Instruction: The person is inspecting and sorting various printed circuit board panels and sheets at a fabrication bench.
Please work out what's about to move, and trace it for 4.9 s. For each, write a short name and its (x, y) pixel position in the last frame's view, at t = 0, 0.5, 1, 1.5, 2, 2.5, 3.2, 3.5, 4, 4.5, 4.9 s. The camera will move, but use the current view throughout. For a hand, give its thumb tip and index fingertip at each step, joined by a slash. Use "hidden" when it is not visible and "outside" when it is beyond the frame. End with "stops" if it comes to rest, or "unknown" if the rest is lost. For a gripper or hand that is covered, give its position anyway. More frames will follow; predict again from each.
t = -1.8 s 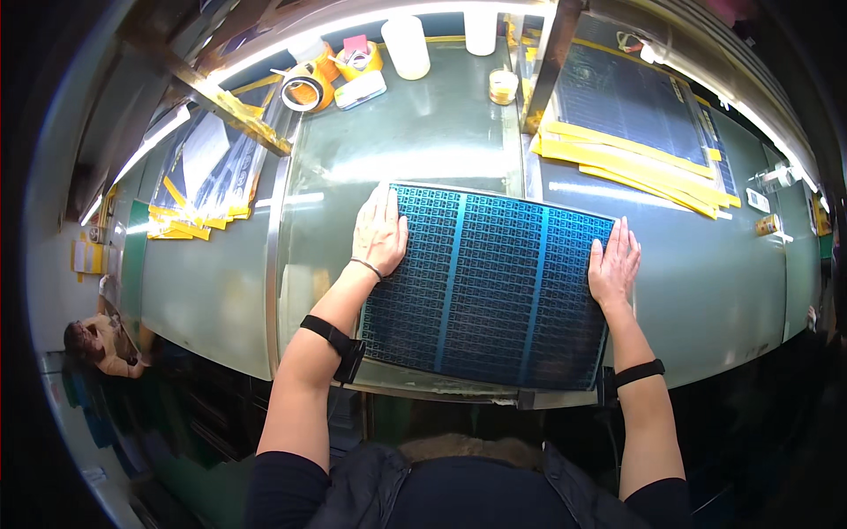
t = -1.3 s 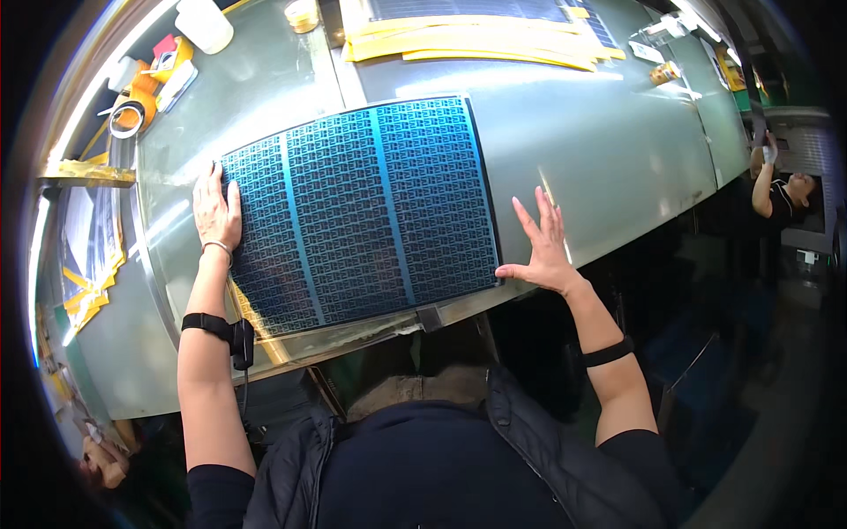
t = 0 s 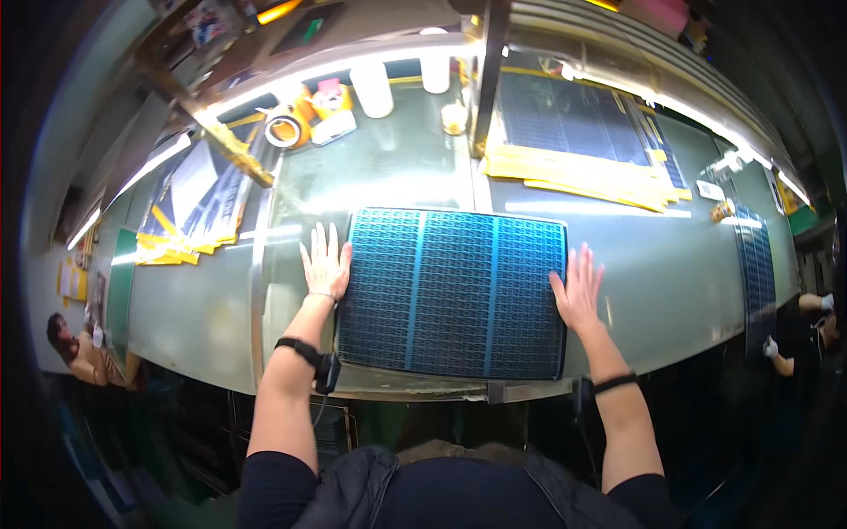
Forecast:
blue circuit board panel: (454, 291) (443, 318) (412, 359) hidden hidden hidden hidden hidden hidden hidden hidden
white patterned circuit panel with metallic back: hidden hidden (125, 145) (125, 145) (125, 145) (125, 145) (129, 196) (103, 362) (189, 414) (240, 396) (143, 393)
left hand: (352, 252)/(330, 227) (356, 374)/(332, 334) (238, 334)/(234, 322) (251, 364)/(248, 355) (311, 422)/(311, 416) (192, 294)/(191, 282) (139, 251)/(133, 249) (127, 424)/(120, 417) (222, 480)/(212, 469) (266, 460)/(265, 450) (157, 477)/(153, 473)
right hand: (551, 280)/(575, 252) (533, 410)/(557, 365) (546, 382)/(533, 375) (713, 62)/(730, 49) outside (634, 161)/(634, 161) (612, 366)/(625, 349) (556, 280)/(558, 271) (422, 319)/(421, 308) (428, 342)/(428, 330) (320, 305)/(321, 291)

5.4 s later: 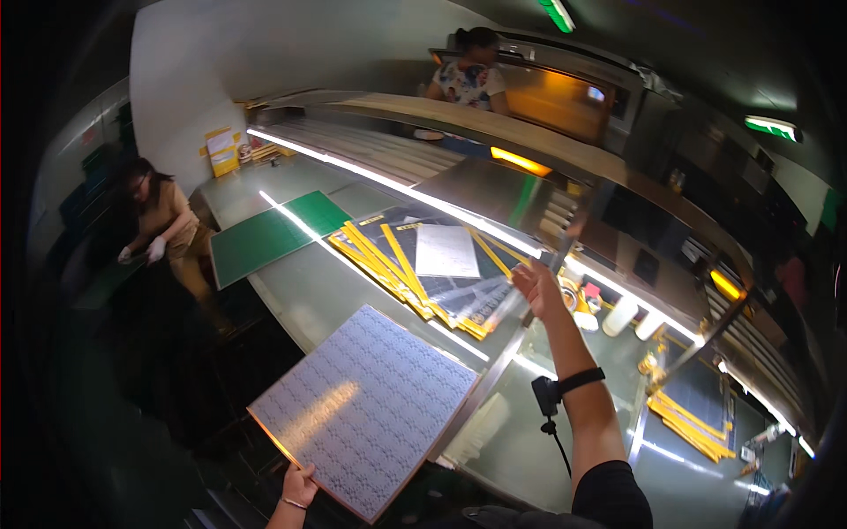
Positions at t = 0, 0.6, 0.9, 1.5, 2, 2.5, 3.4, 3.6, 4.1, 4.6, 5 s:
white patterned circuit panel with metallic back: (364, 407) (380, 389) (392, 423) (422, 374) stops
white finely striped circuit panel: (492, 196) (479, 242) (422, 340) (424, 426) (429, 428) (436, 431) (252, 492) (235, 502) (299, 505) (309, 502) (309, 501)
transparent striped film sheet: hidden (479, 242) (423, 339) (424, 426) (427, 431) (435, 434) (490, 353) (498, 388) (532, 401) (534, 411) (534, 414)
left hand: (310, 466)/(304, 449) (329, 462)/(323, 442) (355, 430)/(364, 426) (419, 481)/(419, 469) (420, 489)/(429, 473) (441, 496)/(421, 471) outside outside (306, 528)/(296, 517) (311, 521)/(304, 510) (310, 521)/(302, 510)
right hand: (533, 259)/(526, 261) (511, 312)/(507, 301) (507, 421)/(498, 414) (442, 505)/(461, 480) (450, 506)/(462, 486) (455, 497)/(459, 494) (570, 377)/(567, 380) (575, 403)/(573, 404) (601, 428)/(600, 432) (598, 443)/(597, 448) (596, 445)/(595, 450)

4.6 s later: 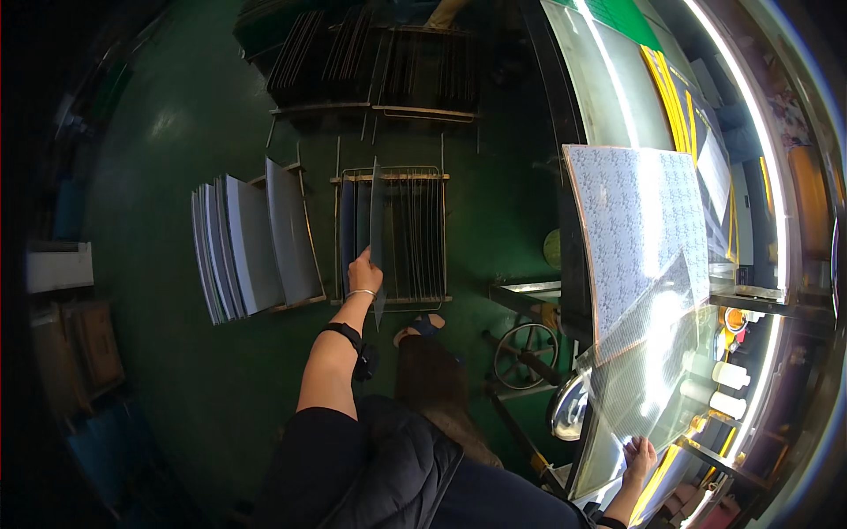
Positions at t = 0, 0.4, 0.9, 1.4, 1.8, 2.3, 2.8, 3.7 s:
transparent striped film sheet: (646, 360) (644, 361) (645, 359) (645, 361) (652, 373) (656, 388) (652, 396) (643, 354)
white glossy circuit panel: (361, 222) (361, 222) (361, 222) (361, 222) (361, 222) (358, 221) (363, 219) (506, 7)
left hand: (369, 263)/(372, 245) (369, 262)/(370, 243) (371, 262)/(371, 242) (387, 251)/(366, 238) (369, 260)/(363, 250) (374, 254)/(360, 245) (371, 250)/(364, 245) (322, 120)/(328, 96)
right hand: (646, 436)/(640, 438) (645, 436)/(639, 439) (645, 436)/(639, 437) (646, 437)/(639, 436) (640, 447)/(635, 445) (647, 467)/(642, 467) (632, 481)/(627, 483) (618, 430)/(610, 426)

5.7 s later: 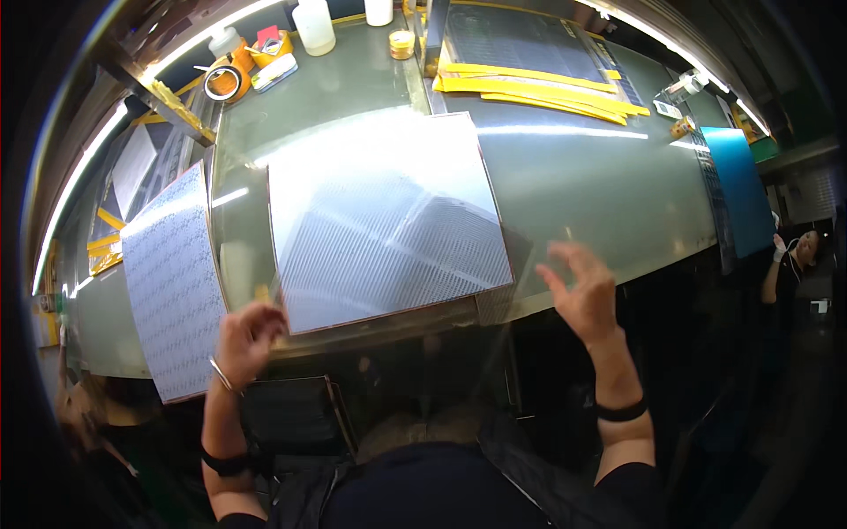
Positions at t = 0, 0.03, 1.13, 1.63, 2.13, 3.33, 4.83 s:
transparent striped film sheet: (397, 291) (400, 292) (370, 228) (372, 232) (373, 232) (378, 221) (381, 218)
left hand: (277, 327)/(281, 320) (264, 309)/(271, 302) (297, 317)/(291, 286) (305, 326)/(295, 284) (305, 327)/(297, 284) (300, 340)/(291, 296) (326, 330)/(307, 304)
right hand: (541, 282)/(549, 254) (542, 256)/(552, 218) (504, 230)/(504, 218) (511, 229)/(511, 218) (513, 229)/(510, 217) (466, 139)/(467, 120) (456, 154)/(473, 129)

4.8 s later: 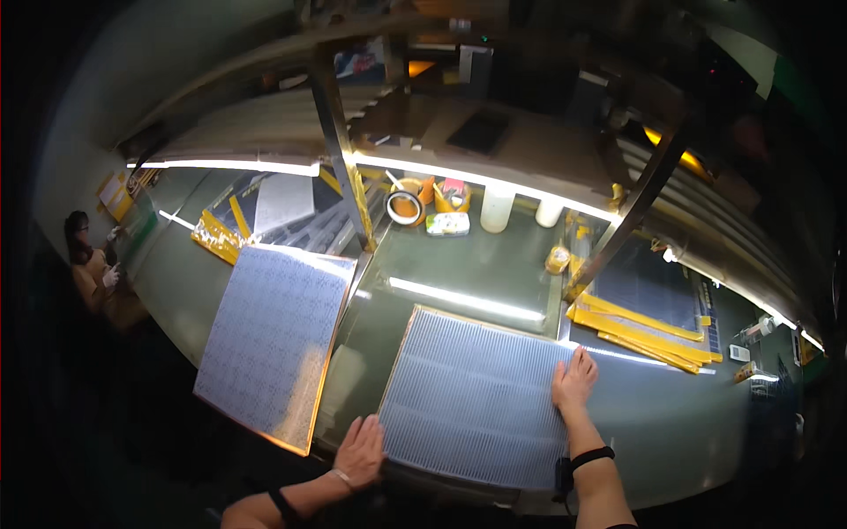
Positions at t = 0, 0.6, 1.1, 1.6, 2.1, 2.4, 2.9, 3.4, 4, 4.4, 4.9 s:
transparent striped film sheet: (476, 397) (477, 399) (480, 396) (480, 396) (475, 398) (471, 405) (475, 400) (476, 400) (460, 430) (464, 419) (297, 205)
white glossy circuit panel: (476, 397) (476, 397) (476, 397) (476, 397) (476, 397) (476, 397) (476, 397) (475, 397) (462, 424) (467, 409) (344, 182)
left hand: (384, 454)/(381, 428) (417, 337)/(412, 314) (416, 339)/(413, 318) (414, 340)/(412, 318) (408, 330)/(404, 303) (410, 332)/(407, 306) (422, 333)/(404, 302) (380, 460)/(366, 425) (361, 457)/(351, 447) (386, 457)/(392, 447) (168, 363)/(180, 344)
right hand: (555, 367)/(577, 350) (538, 451)/(572, 404) (540, 497)/(572, 438) unknown

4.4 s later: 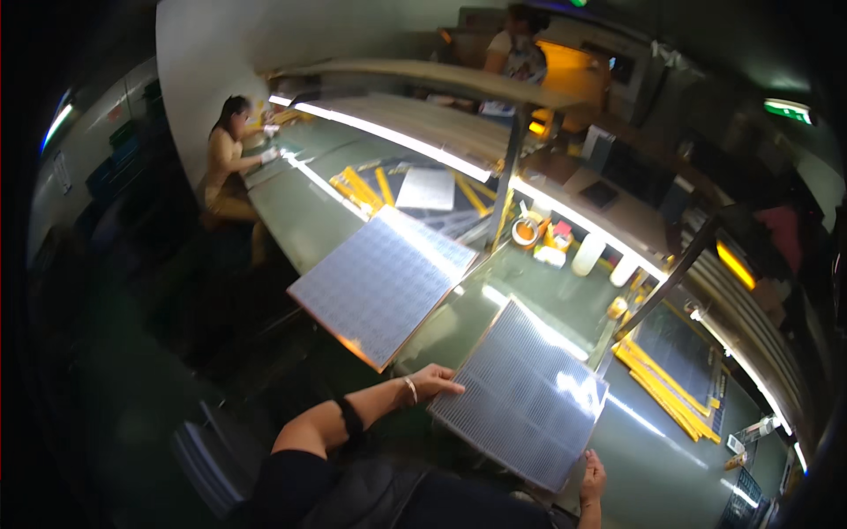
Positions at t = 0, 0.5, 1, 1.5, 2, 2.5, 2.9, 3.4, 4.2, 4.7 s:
white patterned circuit panel with metallic back: (381, 284) (381, 284) (381, 284) (381, 284) (388, 293) (427, 318) (443, 334) (432, 334) (442, 335) (451, 336)
transparent striped film sheet: (523, 394) (545, 187) (493, 82) hidden hidden hidden hidden hidden hidden hidden
white glossy circuit panel: (523, 394) (547, 192) (502, 87) (519, 92) (519, 92) (519, 92) (519, 92) (519, 92) (519, 92) hidden
left hand: (461, 391)/(466, 389) (400, 226)/(413, 222) (493, 89)/(500, 93) (376, 263)/(367, 251) (312, 309)/(317, 307) (395, 383)/(403, 378) (397, 415)/(408, 404) (399, 417)/(407, 404) (399, 427)/(403, 397) (388, 386)/(400, 385)
right hand: (590, 460)/(592, 452) (606, 476)/(617, 475) (562, 525)/(572, 520) (538, 520)/(546, 515) (509, 419)/(511, 409) (388, 412)/(394, 381) (406, 440)/(402, 418) (406, 427)/(405, 415) (411, 410)/(416, 406) (401, 413)/(411, 407)

